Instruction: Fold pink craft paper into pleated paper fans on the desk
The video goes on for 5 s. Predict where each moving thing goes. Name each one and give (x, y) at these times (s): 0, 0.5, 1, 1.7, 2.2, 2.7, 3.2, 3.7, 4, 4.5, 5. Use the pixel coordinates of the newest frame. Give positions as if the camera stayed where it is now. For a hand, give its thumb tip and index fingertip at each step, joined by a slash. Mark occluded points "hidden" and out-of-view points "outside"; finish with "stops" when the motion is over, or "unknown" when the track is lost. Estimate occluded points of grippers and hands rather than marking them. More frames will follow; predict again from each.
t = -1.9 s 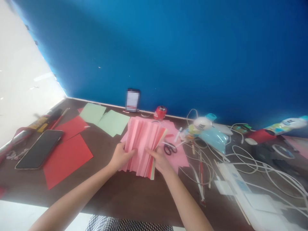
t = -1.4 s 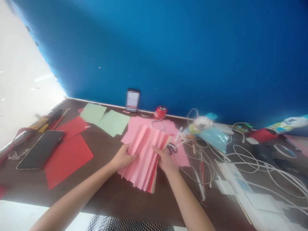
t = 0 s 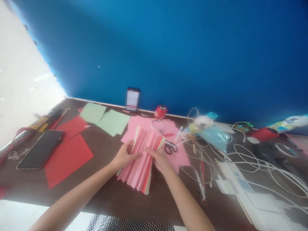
pleated stack of pink, red and green paper: (142, 158) (142, 160) (142, 159) (141, 157) (139, 158) (134, 171) (136, 145) (140, 138) (139, 139) stops
left hand: (142, 151)/(141, 144) (141, 152)/(141, 143) (140, 158)/(143, 142) (138, 148)/(141, 143) (137, 150)/(141, 144) (136, 161)/(142, 159) (129, 144)/(133, 144) (127, 143)/(126, 144) (126, 142)/(125, 144) (125, 136)/(126, 136) (123, 137)/(128, 139)
right hand: (146, 148)/(146, 139) (146, 150)/(146, 140) (148, 150)/(146, 139) (148, 149)/(149, 140) (158, 139)/(154, 138) (146, 150)/(147, 150) (153, 149)/(149, 147) (153, 147)/(149, 148) (151, 148)/(149, 149) (151, 143)/(150, 144) (146, 147)/(145, 147)

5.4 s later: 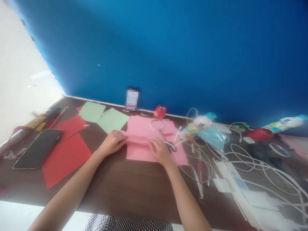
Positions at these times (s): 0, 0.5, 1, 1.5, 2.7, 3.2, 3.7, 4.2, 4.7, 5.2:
pleated stack of pink, red and green paper: (138, 140) (136, 152) (135, 153) (135, 154) (139, 145) stops
left hand: (126, 140)/(127, 141) (124, 142)/(126, 142) (122, 142)/(124, 144) (123, 147)/(123, 147) (127, 142)/(132, 140) (129, 145)/(135, 144) stops
right hand: (151, 144)/(146, 142) (151, 147)/(148, 145) (151, 148)/(147, 148) (147, 154)/(147, 151) (152, 148)/(148, 145) (149, 149)/(144, 145) (149, 148)/(145, 145) (152, 147)/(146, 145) (152, 151)/(146, 147) (149, 155)/(147, 157)

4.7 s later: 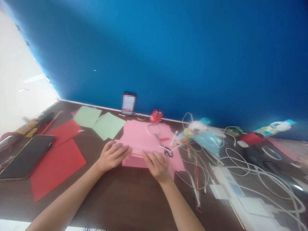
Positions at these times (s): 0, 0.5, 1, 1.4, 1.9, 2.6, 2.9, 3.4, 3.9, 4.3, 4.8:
pleated stack of pink, red and green paper: (136, 153) (136, 152) (136, 150) (136, 148) (136, 147) (134, 145) (135, 151) (135, 161) (135, 160) (135, 163) (136, 167)
right hand: (148, 157)/(142, 153) (145, 161)/(143, 163) (145, 161)/(148, 164) (153, 156)/(151, 160) (150, 152)/(149, 153) (146, 152)/(142, 150) (147, 153)/(144, 151) (147, 157)/(145, 154) (146, 155)/(145, 154) (147, 157)/(148, 158) (147, 163)/(148, 161)

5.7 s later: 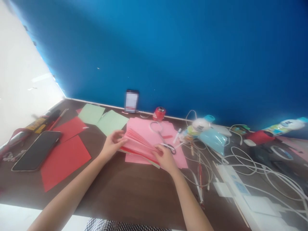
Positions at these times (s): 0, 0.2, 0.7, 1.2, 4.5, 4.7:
pleated stack of pink, red and green paper: (140, 148) (139, 147) (138, 152) (139, 155) (137, 157) (137, 157)
left hand: (126, 140)/(124, 133) (127, 142)/(125, 136) (125, 139)/(122, 142) (126, 146)/(128, 138) (128, 156)/(129, 153) (128, 155)/(130, 152)
right hand: (153, 150)/(152, 148) (153, 151)/(151, 148) (149, 153)/(148, 154) (151, 151)/(151, 152) (147, 159)/(149, 156) (147, 160)/(148, 156)

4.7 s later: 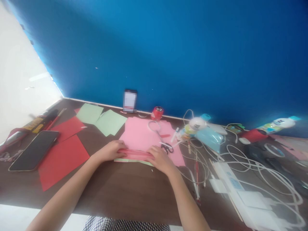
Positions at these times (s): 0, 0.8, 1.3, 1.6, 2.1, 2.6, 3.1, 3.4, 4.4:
pleated stack of pink, red and green paper: (136, 155) (135, 150) (136, 152) (135, 142) (133, 141) (133, 142) (140, 149) (143, 151) (145, 154)
left hand: (126, 154)/(128, 151) (124, 144)/(124, 140) (124, 143)/(122, 137) (125, 139)/(124, 132) (133, 144)/(137, 144) (134, 146)/(138, 143) (137, 154)/(142, 152) (139, 158)/(142, 158) (140, 161)/(143, 164)
right hand: (145, 159)/(147, 155) (148, 152)/(149, 156) (145, 160)/(144, 155) (146, 155)/(144, 154) (138, 156)/(135, 149) (138, 156)/(134, 149) (139, 157)/(141, 148) (140, 159)/(142, 154) (143, 160)/(145, 155)

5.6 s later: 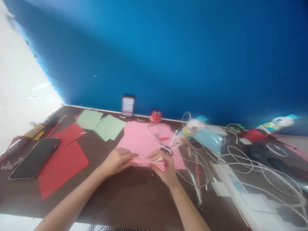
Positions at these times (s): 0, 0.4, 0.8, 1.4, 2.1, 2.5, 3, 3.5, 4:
pleated stack of pink, red and green paper: (143, 162) (139, 152) (138, 154) (137, 149) (131, 145) (137, 151) (137, 154) (137, 156) (138, 157)
left hand: (133, 161)/(136, 156) (124, 151)/(124, 152) (127, 153)/(125, 151) (121, 145)/(124, 142) (130, 145)/(133, 139) (134, 151)/(141, 149) (133, 153)/(135, 155) (135, 156)/(136, 154) (135, 155)/(137, 155)
right hand: (147, 164)/(151, 162) (144, 158)/(149, 141) (148, 154)/(144, 155) (152, 152)/(148, 151) (135, 162)/(135, 157) (141, 154)/(142, 150) (139, 155)/(142, 152) (138, 156)/(142, 154) (140, 155)/(142, 156)

